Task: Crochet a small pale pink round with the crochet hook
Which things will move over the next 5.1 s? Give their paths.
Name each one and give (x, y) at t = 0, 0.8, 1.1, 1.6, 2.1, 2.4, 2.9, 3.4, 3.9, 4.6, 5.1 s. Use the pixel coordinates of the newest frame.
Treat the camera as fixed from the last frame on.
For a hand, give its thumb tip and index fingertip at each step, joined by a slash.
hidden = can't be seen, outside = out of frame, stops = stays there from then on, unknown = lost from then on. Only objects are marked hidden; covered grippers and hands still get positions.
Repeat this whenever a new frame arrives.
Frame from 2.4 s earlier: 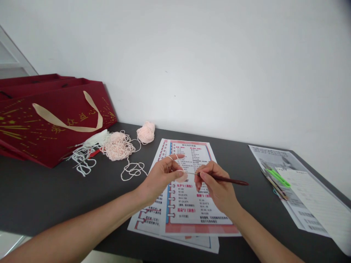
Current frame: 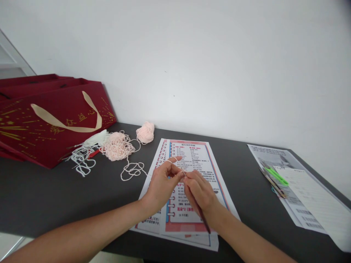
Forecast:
crochet hook with dark red wooden handle: (196, 202) (204, 197) (210, 187) (205, 202) (211, 193) (212, 173) (206, 172) (213, 173) (212, 174) (196, 207) (214, 184)
small pale pink crocheted round: (182, 176) (182, 176) (179, 171) (178, 169) (178, 170) (181, 175) (183, 175) (182, 175) (183, 178) (183, 181) (181, 176)
left hand: (185, 170)/(181, 157) (187, 169)/(183, 154) (183, 166)/(179, 150) (181, 165)/(182, 152) (181, 166)/(183, 155) (184, 170)/(186, 165) (186, 170)/(186, 158) (184, 169)/(185, 159) (187, 172)/(186, 160) (189, 176)/(187, 162) (184, 170)/(186, 158)
right hand: (186, 185)/(182, 191) (189, 179)/(187, 180) (194, 175)/(195, 181) (191, 188)/(188, 190) (194, 181)/(194, 181) (200, 168)/(203, 172) (197, 166)/(201, 173) (201, 168)/(206, 173) (199, 170)/(202, 175) (187, 186)/(183, 190) (197, 175)/(198, 178)

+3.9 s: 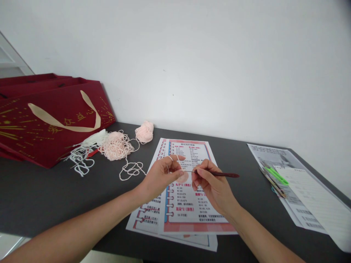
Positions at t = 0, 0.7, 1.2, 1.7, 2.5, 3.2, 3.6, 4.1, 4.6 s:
crochet hook with dark red wooden handle: (211, 173) (196, 206) (214, 183) (217, 179) (215, 175) (207, 173) (216, 177) (211, 203) (211, 192)
small pale pink crocheted round: (183, 177) (182, 180) (180, 175) (178, 177) (174, 184) (182, 178) (181, 178) (181, 176) (179, 173)
left hand: (187, 171)/(186, 159) (188, 175)/(187, 162) (184, 170)/(185, 158) (182, 173)/(187, 160) (181, 180)/(189, 170) (187, 174)/(187, 159) (186, 173)/(186, 163) (185, 173)/(185, 163) (182, 170)/(183, 161)
right hand: (198, 169)/(201, 174) (186, 186)/(182, 189) (196, 175)/(197, 177) (199, 174)/(200, 175) (203, 176)/(206, 177) (197, 167)/(201, 174) (199, 173)/(202, 178) (193, 186)/(192, 190) (194, 180)/(194, 183)

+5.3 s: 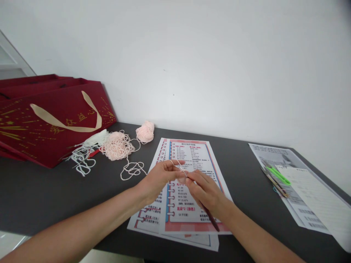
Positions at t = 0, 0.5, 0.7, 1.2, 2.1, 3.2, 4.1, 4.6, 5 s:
crochet hook with dark red wooden handle: (202, 201) (211, 183) (212, 177) (212, 194) (215, 175) (214, 184) (217, 179) (218, 179) (221, 185)
small pale pink crocheted round: (182, 178) (182, 173) (180, 171) (180, 171) (180, 174) (184, 178) (179, 177) (176, 179) (174, 182)
left hand: (187, 173)/(187, 165) (185, 168)/(184, 158) (183, 167)/(183, 157) (181, 167)/(184, 159) (183, 169)/(181, 174) (188, 174)/(189, 167) (184, 173)/(187, 166) (184, 175)/(187, 168) (180, 180)/(187, 172)
right hand: (189, 187)/(182, 187) (195, 173)/(195, 177) (198, 168)/(200, 175) (195, 181)/(195, 181) (200, 170)/(202, 174) (196, 176)/(197, 177) (202, 176)/(203, 176) (203, 176)/(204, 177) (202, 183)/(203, 183)

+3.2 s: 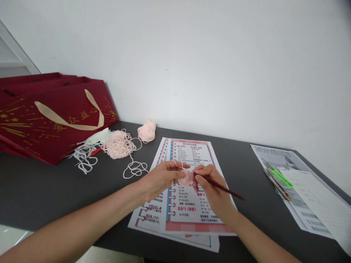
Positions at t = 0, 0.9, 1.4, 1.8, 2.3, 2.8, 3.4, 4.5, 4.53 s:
crochet hook with dark red wooden handle: (215, 184) (219, 180) (219, 180) (222, 185) (209, 174) (217, 174) (219, 192) (219, 189) (219, 188)
small pale pink crocheted round: (185, 178) (180, 177) (178, 179) (175, 182) (181, 178) stops
left hand: (189, 173)/(190, 167) (185, 172)/(188, 166) (185, 174)/(188, 168) (182, 179)/(188, 172) (186, 174)/(188, 168) stops
right hand: (197, 176)/(199, 178) (203, 176)/(205, 176) (204, 177)/(205, 178) (203, 183)/(204, 183) (200, 170)/(202, 174) (205, 169)/(207, 175) (199, 180)/(199, 184) stops

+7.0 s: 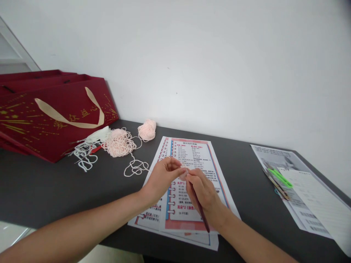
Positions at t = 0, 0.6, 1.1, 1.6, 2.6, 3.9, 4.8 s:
crochet hook with dark red wooden handle: (198, 202) (215, 206) (206, 210) (220, 215) (212, 198) (219, 187) (210, 174)
small pale pink crocheted round: (183, 175) (188, 181) (192, 181) (193, 182) (185, 178) (183, 173) (186, 177)
left hand: (188, 169)/(182, 167) (191, 177)/(188, 151) (187, 177)/(186, 173) (190, 179)/(189, 152) (189, 172)/(178, 145) (183, 168)/(184, 144) (190, 172)/(184, 147)
right hand: (189, 183)/(183, 186) (192, 182)/(186, 176) (194, 179)/(187, 164) (197, 183)/(191, 173) (193, 179)/(192, 180) (197, 174)/(198, 180) (199, 166)/(203, 172)

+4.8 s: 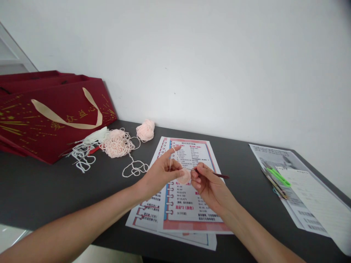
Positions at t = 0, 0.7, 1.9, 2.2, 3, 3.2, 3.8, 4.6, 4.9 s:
crochet hook with dark red wooden handle: (208, 173) (212, 180) (211, 192) (206, 175) (196, 207) (205, 205) (216, 180) (218, 185) (218, 187)
small pale pink crocheted round: (184, 177) (183, 179) (183, 179) (182, 177) (182, 181) (182, 182) (176, 179) (173, 187) (170, 193)
left hand: (187, 172)/(181, 147) (187, 173)/(177, 145) (187, 173)/(179, 149) (185, 171)/(181, 149) (188, 175)/(177, 147) (185, 175)/(181, 154) (181, 174)/(179, 148) (177, 184)/(186, 158) (175, 191)/(189, 163)
right hand: (197, 166)/(201, 172) (196, 172)/(198, 176) (193, 178)/(193, 178) (197, 167)/(197, 170) (187, 185)/(183, 189) (190, 187)/(186, 186) (199, 173)/(200, 175) (201, 187)/(203, 185) (201, 190)/(203, 187)

